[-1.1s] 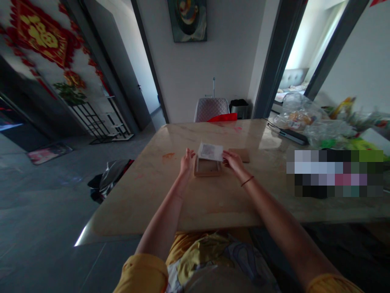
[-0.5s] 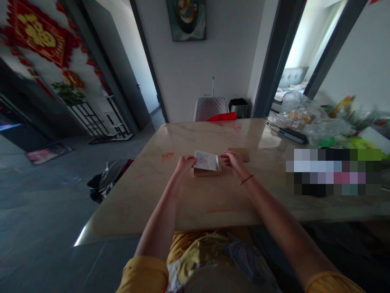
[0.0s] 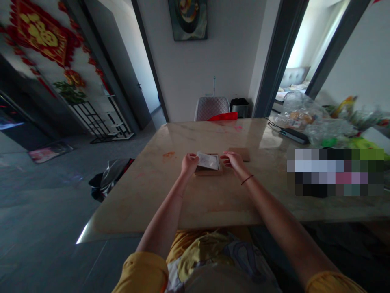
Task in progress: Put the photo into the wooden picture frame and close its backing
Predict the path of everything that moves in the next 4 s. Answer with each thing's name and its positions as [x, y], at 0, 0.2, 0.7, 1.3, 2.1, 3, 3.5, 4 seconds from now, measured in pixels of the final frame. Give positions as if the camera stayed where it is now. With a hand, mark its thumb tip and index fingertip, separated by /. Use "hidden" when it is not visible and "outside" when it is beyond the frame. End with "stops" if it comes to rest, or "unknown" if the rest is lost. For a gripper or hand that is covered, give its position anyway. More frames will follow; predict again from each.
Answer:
left hand: [197, 159]/[196, 156] [196, 157]/[194, 154] [195, 156]/[194, 151] [192, 158]/[192, 152] [200, 161]/[202, 158] [197, 167]/[201, 159] [199, 168]/[202, 158] [207, 166]/[202, 158]

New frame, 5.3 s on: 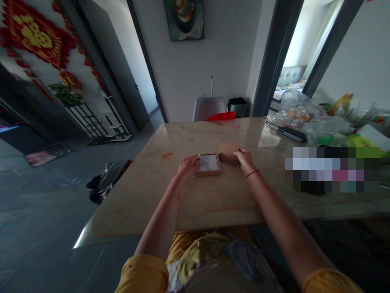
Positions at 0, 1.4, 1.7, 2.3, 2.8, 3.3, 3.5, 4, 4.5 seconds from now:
brown backing board: [229, 150] [211, 154] [205, 159] [206, 160] [206, 162] [206, 162] [206, 163] [206, 163] [208, 165]
right hand: [234, 153]/[233, 149] [216, 156]/[214, 155] [215, 157]/[211, 158] [217, 158]/[211, 158] [211, 170]/[210, 156] [210, 170]/[209, 159] [210, 169]/[209, 160] [211, 170]/[209, 160] [212, 170]/[212, 164]

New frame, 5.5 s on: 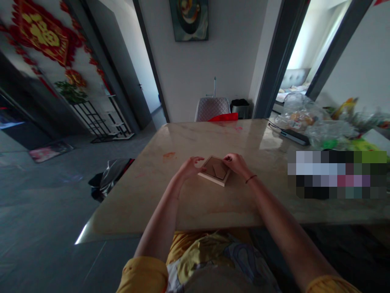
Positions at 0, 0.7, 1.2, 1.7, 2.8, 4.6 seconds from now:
wooden picture frame: [215, 171] [216, 171] [216, 171] [217, 170] [220, 158] [211, 155]
brown backing board: [215, 169] [216, 170] [216, 169] [217, 169] [220, 157] hidden
left hand: [206, 169]/[204, 160] [211, 173]/[212, 164] [211, 173]/[212, 163] [211, 182]/[210, 162] [218, 169]/[218, 159] [205, 154]/[207, 156]
right hand: [223, 161]/[223, 162] [221, 163]/[223, 163] [223, 163]/[223, 165] [230, 159]/[229, 163] [229, 153]/[228, 153] [220, 155]/[220, 155]

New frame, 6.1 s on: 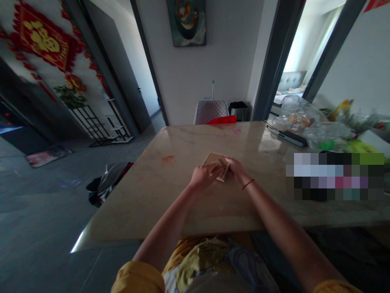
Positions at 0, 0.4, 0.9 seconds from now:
left hand: [221, 171]/[221, 167] [214, 170]/[215, 166] [205, 162]/[204, 153]

